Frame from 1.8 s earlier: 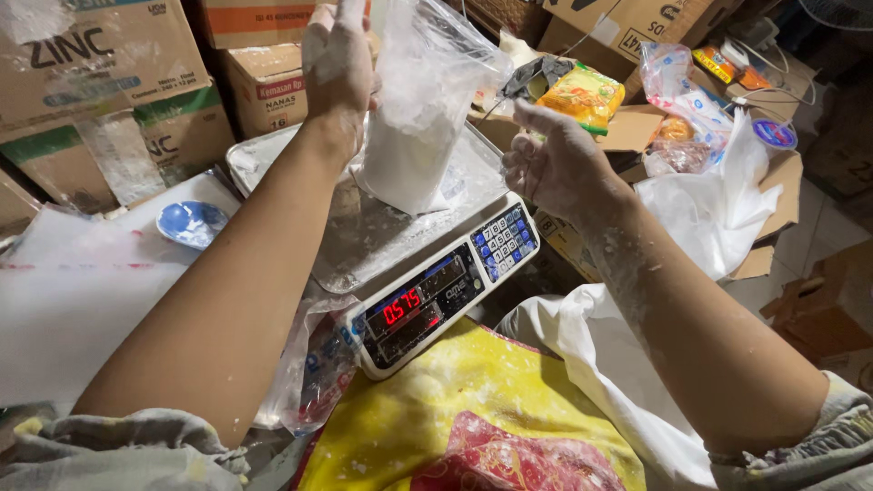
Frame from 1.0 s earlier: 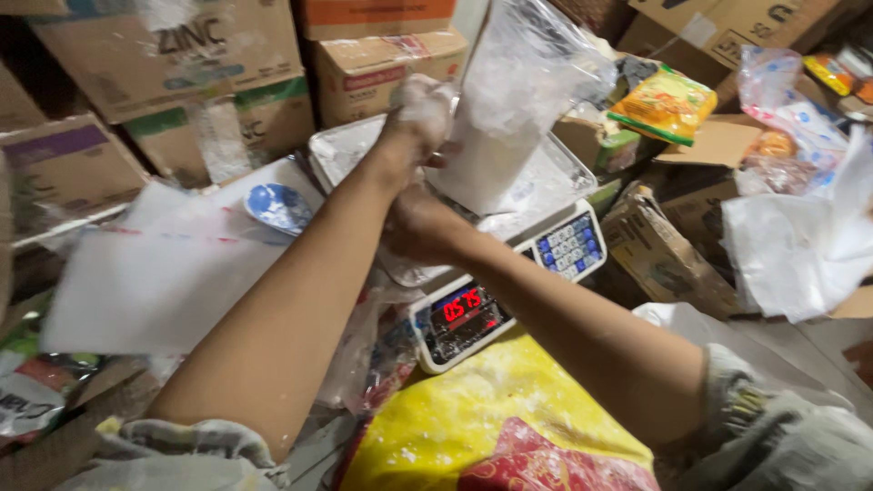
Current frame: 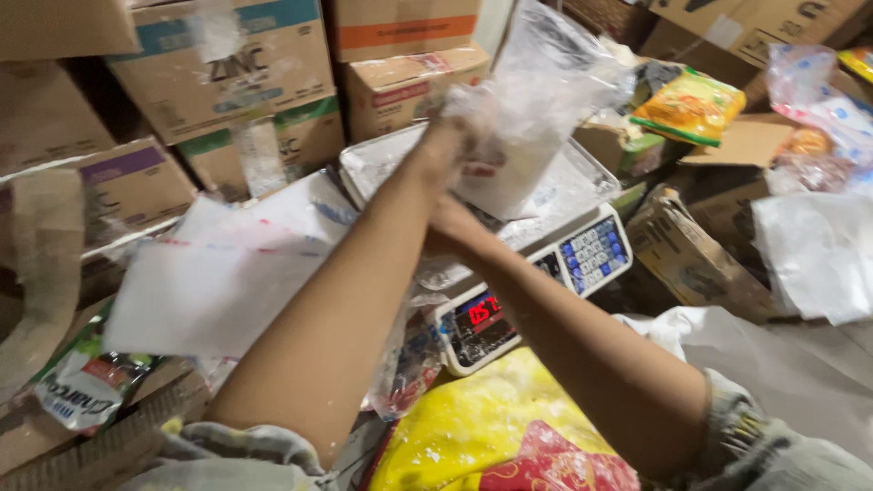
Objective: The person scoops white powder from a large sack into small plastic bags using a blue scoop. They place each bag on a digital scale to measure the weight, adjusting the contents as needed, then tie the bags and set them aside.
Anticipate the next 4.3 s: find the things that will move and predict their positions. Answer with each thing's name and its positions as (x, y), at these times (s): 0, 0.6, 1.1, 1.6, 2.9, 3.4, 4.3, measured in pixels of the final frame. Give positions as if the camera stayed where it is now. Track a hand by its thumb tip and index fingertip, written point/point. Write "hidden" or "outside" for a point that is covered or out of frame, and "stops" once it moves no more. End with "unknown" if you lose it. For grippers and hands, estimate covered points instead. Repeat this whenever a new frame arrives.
clear plastic bag of white powder: (525, 130) (518, 140) (516, 136) (517, 138) (505, 139) (502, 116) (484, 116)
blue plastic scoop: (398, 218) (640, 184) (634, 63) (586, 117) (662, 85) (786, 192) (842, 418)
left hand: (491, 88)/(499, 103) (472, 103)/(487, 117) (486, 149)/(458, 104) (497, 157)/(468, 98) (466, 160)/(439, 112) (484, 183)/(445, 146) (496, 206)/(468, 179)
right hand: (393, 243)/(386, 236) (704, 192)/(676, 177) (658, 40)/(640, 65) (595, 101)/(586, 97) (702, 88)/(691, 85) (783, 211)/(769, 209) (864, 476)/(853, 442)

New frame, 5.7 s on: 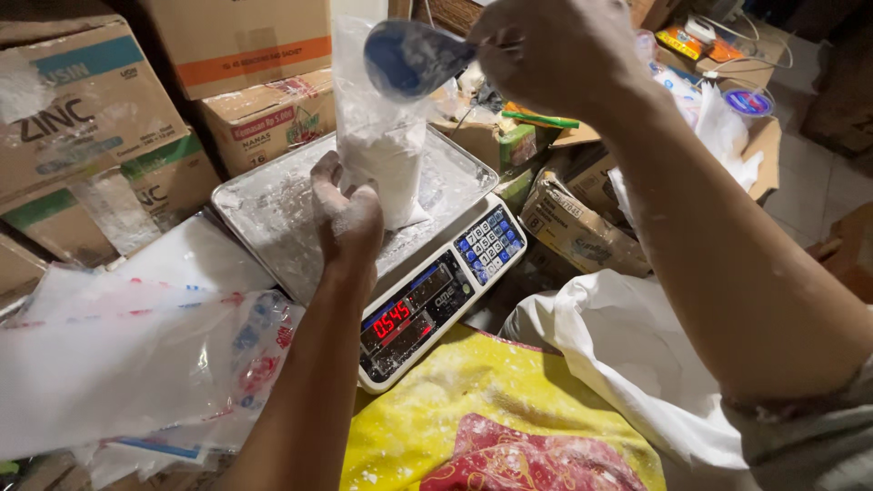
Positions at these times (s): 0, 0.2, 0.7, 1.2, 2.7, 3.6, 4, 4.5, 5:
clear plastic bag of white powder: (382, 143) (383, 144) (379, 148) (376, 144) (389, 135) (380, 124) stops
blue plastic scoop: (420, 59) (399, 86) (421, 100) (451, 77) hidden (461, 80) (513, 119) (677, 249) (692, 318)
left hand: (367, 189)/(335, 154) (369, 194)/(347, 153) (365, 194)/(349, 158) (333, 200)/(323, 164) (394, 157)/(325, 120) (358, 203)/(347, 190) (457, 204)/(500, 186) (541, 256)/(538, 273) (587, 317)/(540, 308)
right hand: (490, 48)/(476, 34) (464, 71)/(443, 72) (480, 88)/(471, 88) (536, 71)/(524, 74) (452, 112)/(434, 115) (552, 74)/(538, 72) (599, 126)/(586, 126) (764, 266)/(747, 259) (736, 356)/(715, 334)

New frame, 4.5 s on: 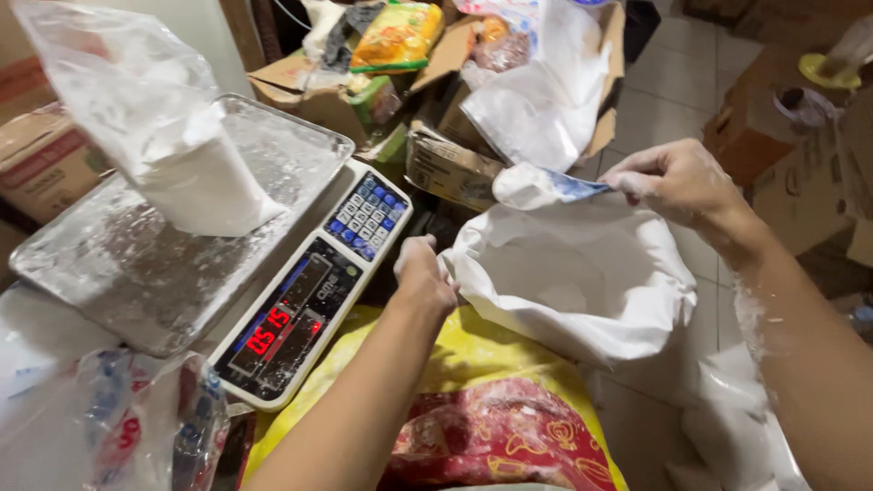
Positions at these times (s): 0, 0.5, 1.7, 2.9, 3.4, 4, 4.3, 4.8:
clear plastic bag of white powder: (164, 136) (164, 136) (164, 136) (156, 159) (187, 157) (178, 165) stops
blue plastic scoop: (546, 187) (585, 244) (370, 106) (159, 97) (182, 101) (211, 106) (218, 92) (264, 86)
left hand: (429, 230)/(438, 245) (493, 273)/(451, 277) (350, 215)/(316, 210) (197, 217)/(113, 206) (197, 209)/(110, 197) (279, 232)/(220, 221) (320, 225)/(280, 204) (361, 219)/(338, 197)
right hand: (622, 182)/(608, 178) (629, 268)/(608, 253) (456, 125)/(447, 114) (214, 88)/(205, 87) (223, 131)/(219, 130) (288, 87)/(287, 92) (305, 74)/(302, 80) (364, 80)/(361, 89)

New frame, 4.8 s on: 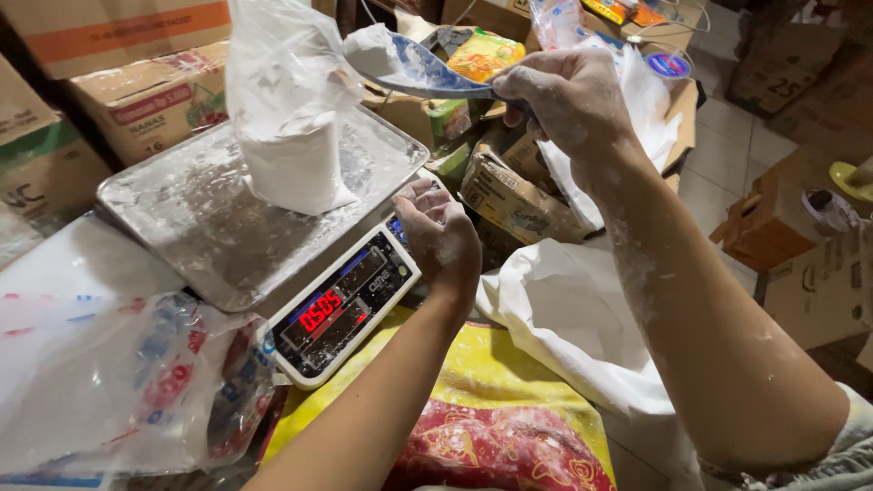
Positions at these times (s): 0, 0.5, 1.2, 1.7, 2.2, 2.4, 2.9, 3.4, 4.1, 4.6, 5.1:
clear plastic bag of white powder: (289, 116) (289, 116) (289, 116) (289, 116) (289, 116) (289, 116) (289, 116) (289, 116) (327, 138) (320, 151) (309, 140)
blue plastic scoop: (413, 70) (578, 202) (625, 272) (654, 282) (667, 292) (640, 282) (669, 131) (623, 185) (637, 223) stops
left hand: (446, 209)/(427, 185) (481, 247)/(464, 222) (586, 270)/(597, 228) (594, 303)/(628, 248) (601, 297)/(595, 306) (601, 300)/(604, 295) (576, 308)/(599, 267) (529, 199)/(533, 150) (289, 75)/(215, 61) (307, 48)/(323, 60) (272, 40)/(281, 46)
right hand: (505, 82)/(496, 89) (647, 219)/(635, 223) (658, 312)/(656, 299) (688, 323)/(679, 320) (674, 353)/(672, 329) (659, 331)/(658, 316) (660, 170)/(647, 171) (634, 143)/(649, 116) (342, 77)/(341, 82) (331, 53)/(354, 52) (327, 29)/(338, 7)

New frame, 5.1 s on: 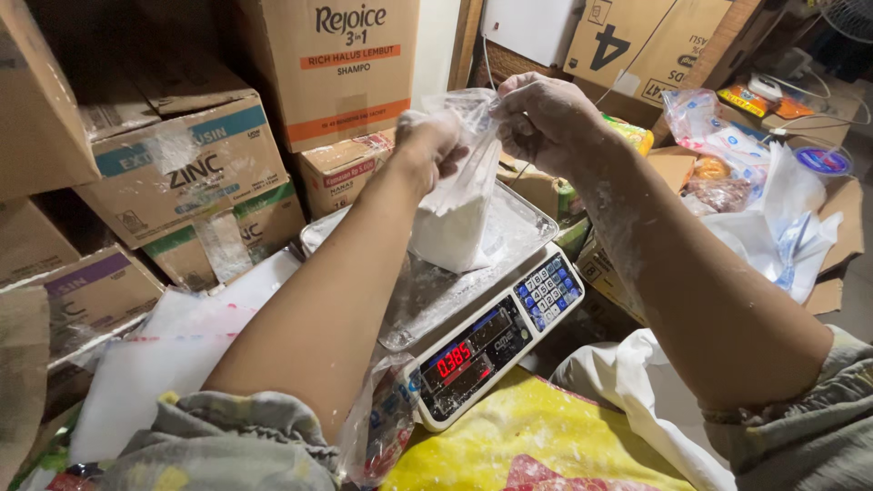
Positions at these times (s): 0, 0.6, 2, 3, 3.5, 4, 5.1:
clear plastic bag of white powder: (456, 191) (456, 200) (456, 219) (442, 223) (446, 213) (459, 267) hidden
left hand: (454, 116)/(459, 121) (417, 102)/(409, 105) (475, 186)/(469, 189) (480, 126)/(479, 153) (479, 135)/(493, 145) (496, 175)/(494, 192) (564, 418)/(600, 422)
right hand: (500, 111)/(513, 97) (537, 107)/(529, 80) (475, 103)/(459, 87) (475, 103)/(428, 109) (507, 61)/(511, 63) (474, 124)/(505, 68) (718, 390)/(737, 390)

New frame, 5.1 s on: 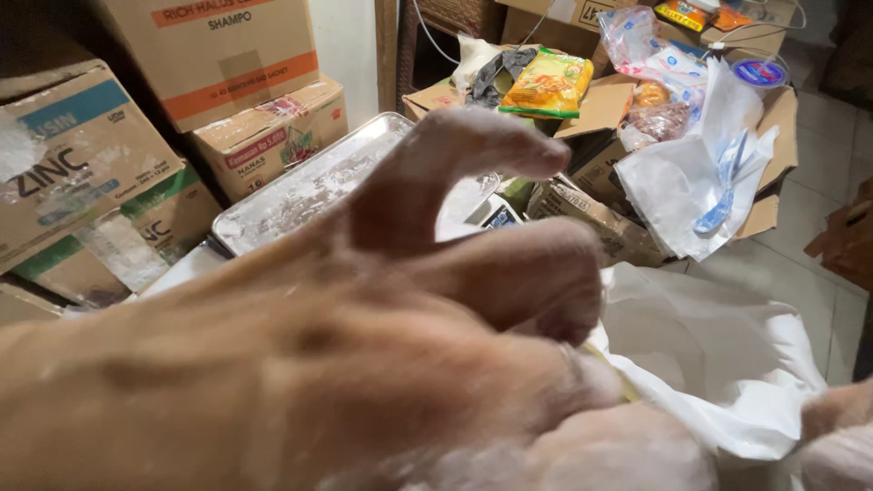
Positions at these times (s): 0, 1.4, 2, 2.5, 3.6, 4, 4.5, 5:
clear plastic bag of white powder: hidden (465, 151) (464, 319) (460, 376) (462, 361) (458, 360) (474, 360) (468, 366)
left hand: (483, 449)/(528, 443) (480, 75)/(470, 87) (475, 247)/(477, 241) (457, 286)/(446, 286) (436, 283)/(412, 256) (429, 289)/(407, 261) (457, 301)/(454, 289) (449, 291)/(456, 295)
right hand: (666, 337)/(685, 332) (491, 117)/(481, 122) (499, 226)/(484, 245) (461, 267)/(454, 278) (456, 288)/(455, 280) (450, 295)/(449, 292) (477, 310)/(468, 284) (475, 339)/(473, 331)

